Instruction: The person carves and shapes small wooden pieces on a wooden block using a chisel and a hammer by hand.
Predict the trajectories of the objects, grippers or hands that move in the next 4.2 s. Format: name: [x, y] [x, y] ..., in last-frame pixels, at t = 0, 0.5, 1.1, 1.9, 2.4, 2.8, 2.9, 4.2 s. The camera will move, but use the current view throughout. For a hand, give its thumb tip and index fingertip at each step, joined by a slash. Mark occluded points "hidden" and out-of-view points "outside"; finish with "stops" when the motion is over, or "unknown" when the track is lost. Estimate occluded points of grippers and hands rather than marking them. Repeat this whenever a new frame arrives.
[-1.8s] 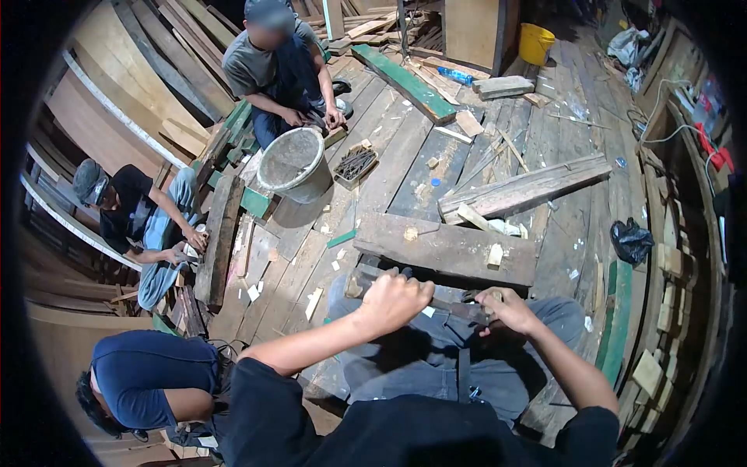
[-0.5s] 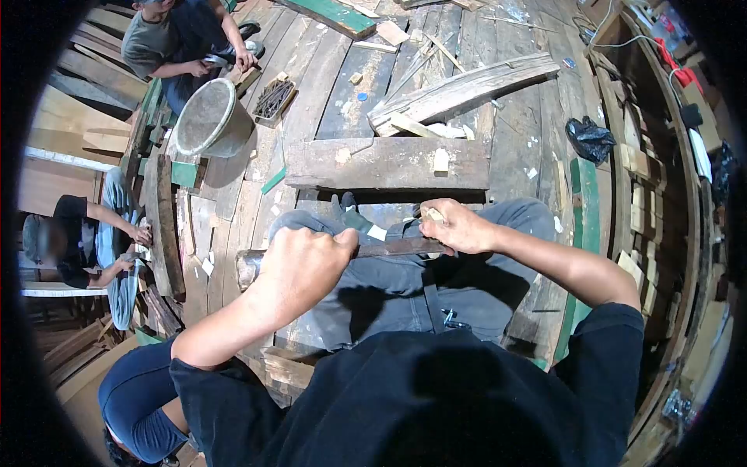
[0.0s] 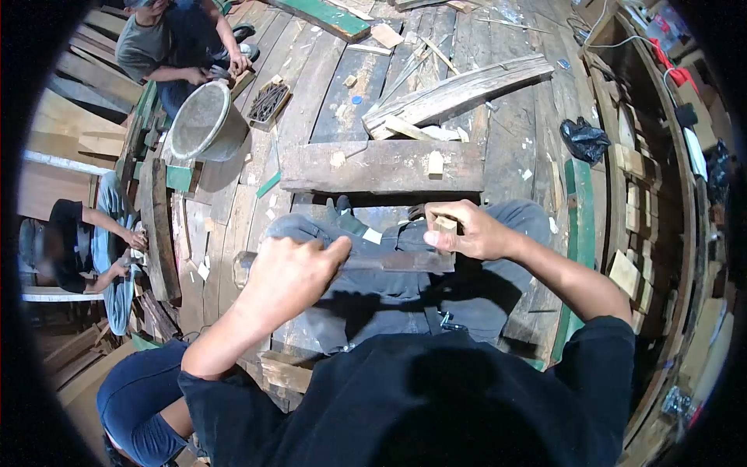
wooden-handled chisel: [344, 262] [351, 281] [271, 270] [402, 223] [450, 133] [428, 148] [426, 147] [421, 157]
small pale carved wood piece: [445, 228] [482, 240] [396, 171] [394, 158] [396, 167] stops
left hand: [330, 268]/[333, 247] [331, 298]/[329, 271] [292, 281]/[283, 279] [396, 219]/[390, 188] [390, 179]/[389, 158] stops
right hand: [427, 234]/[442, 239] [474, 200]/[461, 231] [400, 170]/[400, 163] [414, 223]/[393, 204] [425, 131]/[431, 140] [405, 145]/[407, 147] [403, 144]/[406, 148] [398, 153]/[403, 158]

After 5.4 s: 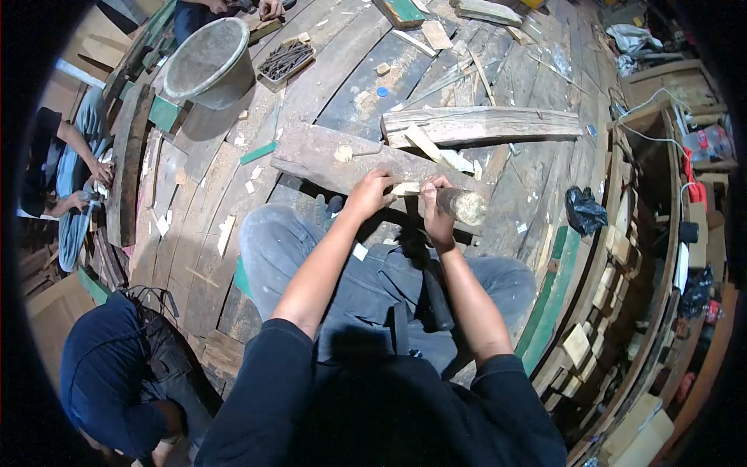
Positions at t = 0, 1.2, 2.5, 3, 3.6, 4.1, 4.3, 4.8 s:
black-handled claw hammer: [433, 280] [433, 280] [433, 280] [433, 280] [433, 280] [450, 266] [488, 282] [490, 318]
left hand: [394, 199]/[396, 182] [393, 196]/[396, 180] [394, 197]/[396, 182] [394, 197]/[400, 179] [460, 225]/[476, 202] [457, 232]/[469, 200] stops
right hand: [425, 185]/[426, 193] [422, 180]/[425, 190] [426, 180]/[427, 189] [425, 182]/[427, 192] [421, 209]/[437, 188] [430, 266]/[436, 249] [476, 264]/[477, 265] [479, 319]/[471, 335]

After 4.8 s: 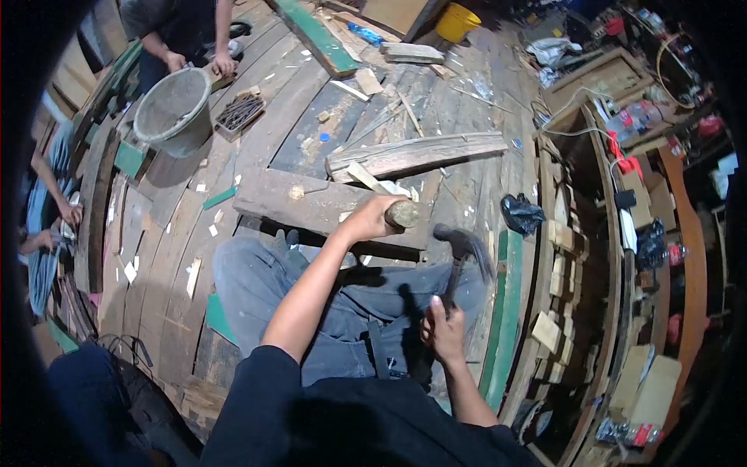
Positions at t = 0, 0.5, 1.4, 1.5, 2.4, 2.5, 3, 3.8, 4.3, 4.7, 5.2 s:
wooden-handled chisel: [393, 214] [391, 222] [382, 246] [377, 255] [250, 184] [249, 183] [253, 189] stops
black-handled claw hammer: [447, 298] [434, 277] [434, 312] [429, 310] [387, 290] [375, 282] [332, 288] stops
left hand: [401, 230]/[406, 207] [402, 236]/[409, 208] [383, 255]/[394, 236] [379, 264]/[390, 249] [251, 172]/[243, 169] [252, 171]/[244, 169] [273, 182]/[265, 179] [278, 182]/[272, 181] stops
right hand: [437, 298]/[434, 315] [442, 282]/[439, 297] [437, 308]/[425, 323] [432, 304]/[423, 318] [392, 292]/[398, 277] [376, 263]/[379, 247] [309, 72]/[309, 52] [317, 173]/[319, 167] [335, 174]/[338, 163] [322, 151]/[325, 136] [283, 65]/[283, 45]

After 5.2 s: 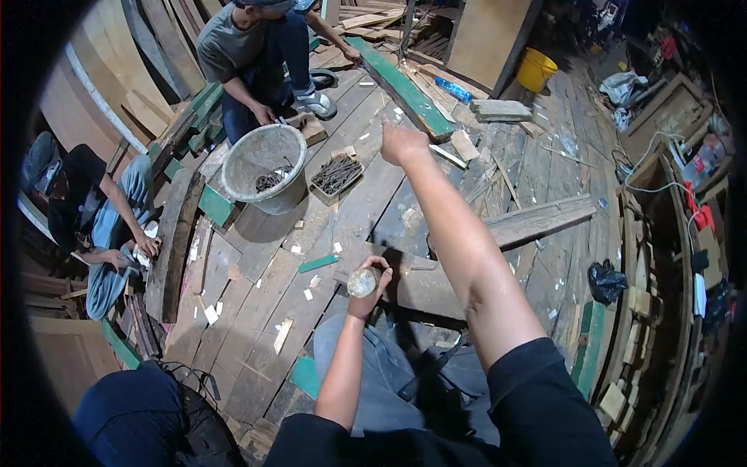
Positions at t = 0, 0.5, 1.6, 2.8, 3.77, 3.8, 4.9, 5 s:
small pale carved wood piece: [366, 84] [366, 84] [366, 84] [366, 84] [390, 177] [395, 184] [395, 265] [395, 264]
left hand: [392, 270]/[387, 267] [390, 270]/[386, 266] [391, 277]/[383, 259] [387, 271]/[386, 262] [386, 261]/[382, 259] [387, 262]/[383, 260] [401, 283]/[397, 270] [401, 283]/[396, 271]
right hand: [393, 144]/[389, 119] [385, 134]/[380, 108] [374, 116]/[373, 111] [366, 144]/[389, 135] [394, 189]/[397, 184] [399, 196]/[402, 190] [436, 326]/[438, 323] [437, 331]/[441, 324]

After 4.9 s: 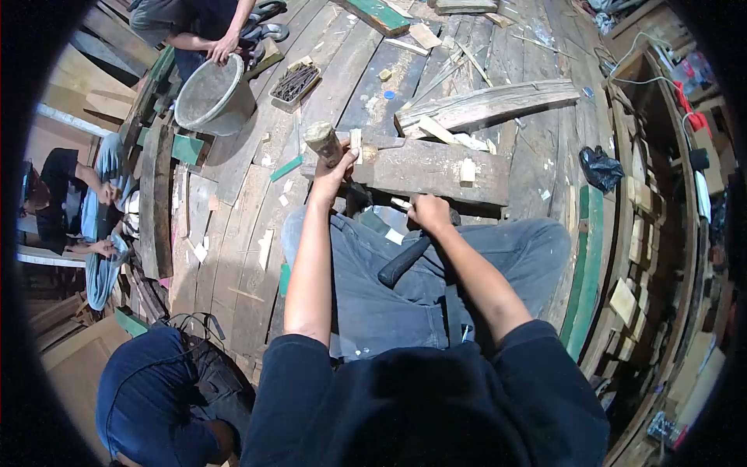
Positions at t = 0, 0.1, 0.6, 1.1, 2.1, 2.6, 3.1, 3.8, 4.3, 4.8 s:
wooden-handled chisel: [331, 154] [332, 153] [338, 158] [344, 160] [335, 175] [305, 165] [304, 158] [315, 151] [364, 149] [380, 161]
small pale carved wood piece: [356, 145] [356, 143] [368, 147] [375, 152] hidden hidden hidden hidden hidden hidden
thin pale split wood piece: [402, 204] [405, 200] [423, 171] [421, 173] [447, 208] [481, 204] [474, 206] [521, 184] hidden hidden
small pale notched wood block: [467, 172] [467, 172] [467, 172] [467, 172] [467, 172] [467, 172] [467, 172] [467, 172] [468, 168] [485, 166]
left hand: [356, 151]/[353, 143] [356, 151]/[353, 143] [366, 158]/[361, 146] [370, 160]/[367, 153] [383, 198]/[382, 191] [326, 153]/[323, 157] [315, 148]/[307, 147] [342, 146]/[339, 143] [373, 164]/[368, 154] [377, 170]/[385, 161]
right hand: [415, 208]/[417, 205] [415, 210]/[418, 202] [433, 184]/[429, 184] [430, 188]/[428, 183] [440, 215]/[448, 203] [481, 209]/[479, 204] [477, 206]/[475, 204] [511, 180]/[514, 172] [463, 174]/[476, 163] [484, 169]/[483, 166]

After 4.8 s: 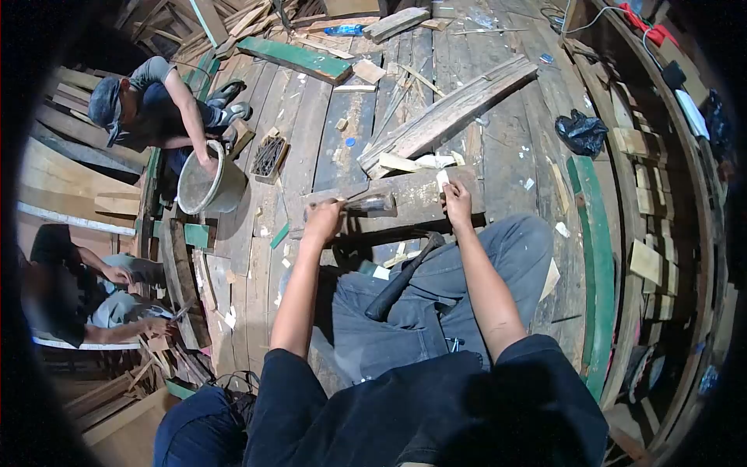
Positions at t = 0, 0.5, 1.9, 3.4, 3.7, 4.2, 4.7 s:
black-handled claw hammer: [403, 277] [403, 277] [403, 277] [435, 275] [435, 268] [435, 280] [469, 226]
small pale notched wood block: [444, 181] [440, 188] [426, 196] [426, 189] stops
left hand: [342, 220]/[348, 209] [388, 457]/[420, 444] outside/[457, 466] [448, 304]/[452, 280] [433, 313]/[450, 290] [418, 337]/[437, 324] [430, 331]/[442, 315]
right hand: [443, 184]/[444, 180] [440, 191]/[444, 187] [425, 204]/[433, 191] [440, 268]/[438, 259] [440, 265]/[450, 256] [436, 275]/[428, 284] [453, 226]/[455, 247]

